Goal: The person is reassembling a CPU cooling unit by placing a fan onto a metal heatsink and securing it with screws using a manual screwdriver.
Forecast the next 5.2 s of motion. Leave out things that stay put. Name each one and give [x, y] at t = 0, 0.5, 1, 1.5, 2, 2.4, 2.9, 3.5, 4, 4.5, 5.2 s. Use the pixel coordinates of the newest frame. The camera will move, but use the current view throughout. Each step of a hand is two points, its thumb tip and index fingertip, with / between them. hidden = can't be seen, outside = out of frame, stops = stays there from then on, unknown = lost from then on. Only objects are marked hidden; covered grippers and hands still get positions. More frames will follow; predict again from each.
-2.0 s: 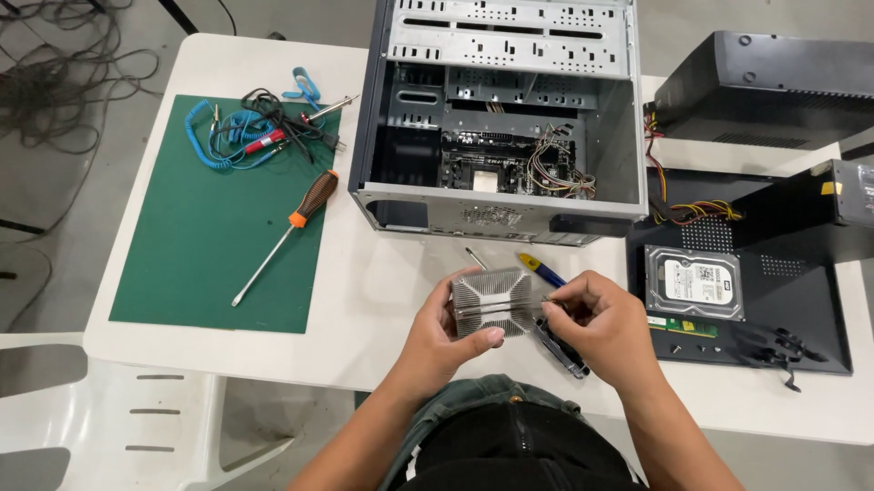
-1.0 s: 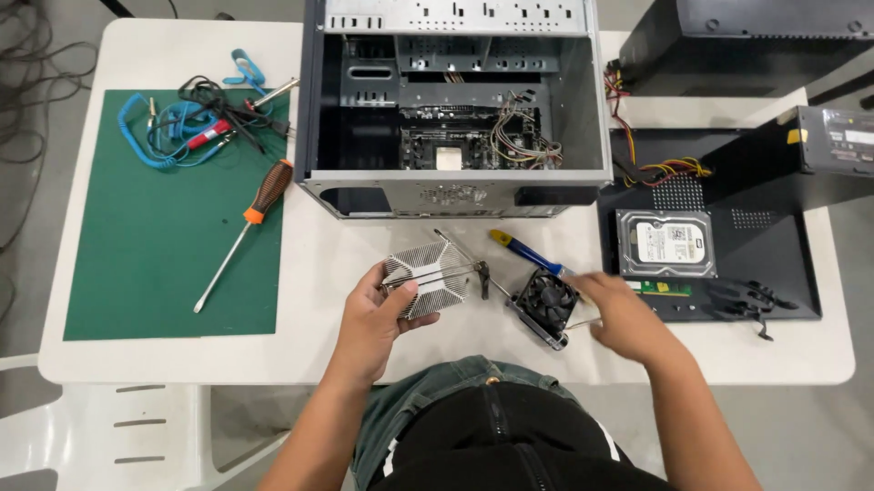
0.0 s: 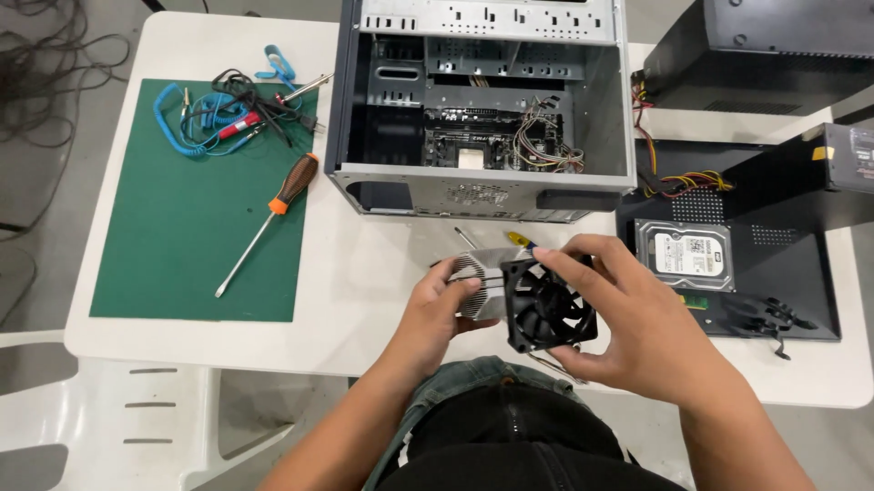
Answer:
finned metal heatsink: [486, 284] [485, 288] [494, 281] [502, 283] [499, 285] [494, 285] [487, 281] [445, 275] [421, 272] [437, 277] hidden
black cooling fan: [549, 304] [533, 285] [542, 272] [544, 273] [542, 275] [538, 274] [540, 291] [423, 234] [453, 278] [468, 290] [466, 294]
screwdriver with black and clear handle: [537, 313] [537, 313] [537, 313] [537, 313] [537, 313] [537, 313] [533, 305] [531, 300] [602, 341] [613, 346] [611, 299]
left hand: [476, 278]/[484, 261] [483, 273]/[498, 263] [493, 264]/[512, 262] [501, 264]/[520, 263] [497, 267]/[517, 267] [495, 266]/[514, 261] [523, 303]/[517, 258] [408, 242]/[410, 242] [448, 277]/[437, 269] [464, 291]/[451, 285] [463, 292]/[446, 289]
right hand: [557, 347]/[539, 254] [532, 326]/[524, 233] [552, 320]/[538, 233] [558, 314]/[543, 237] [557, 317]/[542, 240] [552, 321]/[536, 237] [542, 332]/[544, 257] [546, 334]/[560, 311] [651, 378]/[636, 338] [667, 385]/[648, 335] [666, 336]/[670, 238]

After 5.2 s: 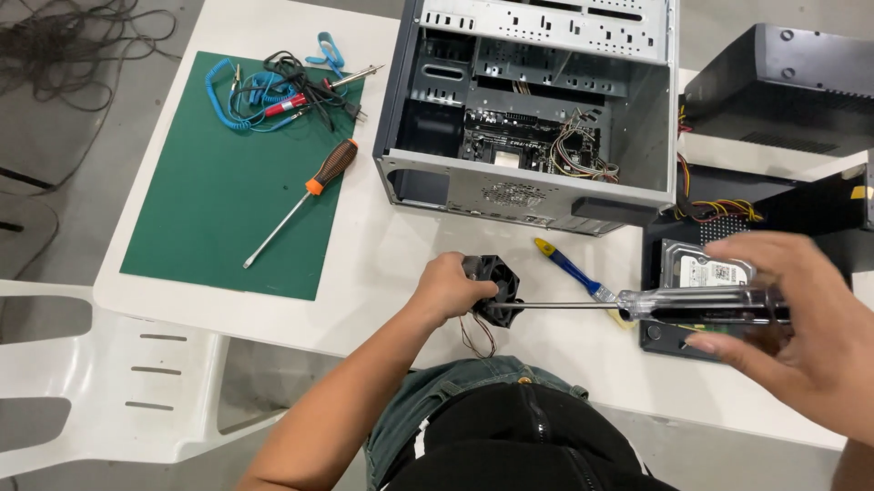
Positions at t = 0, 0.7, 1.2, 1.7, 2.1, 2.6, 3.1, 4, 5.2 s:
black cooling fan: [496, 289] [507, 288] [507, 293] [505, 293] [508, 299] [505, 287] [492, 262] [479, 255] [476, 259]
screwdriver with black and clear handle: [649, 304] [667, 307] [672, 312] [677, 326] [673, 331] [665, 339] [622, 370] [612, 369] [594, 336]
left hand: [493, 287]/[476, 282] [504, 286]/[485, 283] [505, 292]/[485, 290] [500, 292]/[476, 286] [503, 296]/[482, 292] [504, 287]/[478, 283] [502, 258]/[464, 249] [486, 241]/[445, 234] [450, 218]/[466, 235]
right hand: [703, 345]/[719, 248] [753, 338]/[766, 293] [760, 297]/[758, 284] [761, 338]/[758, 304] [764, 346]/[760, 306] [723, 384]/[766, 308] [643, 434]/[687, 367] [677, 397]/[678, 382] [615, 374]/[634, 361]

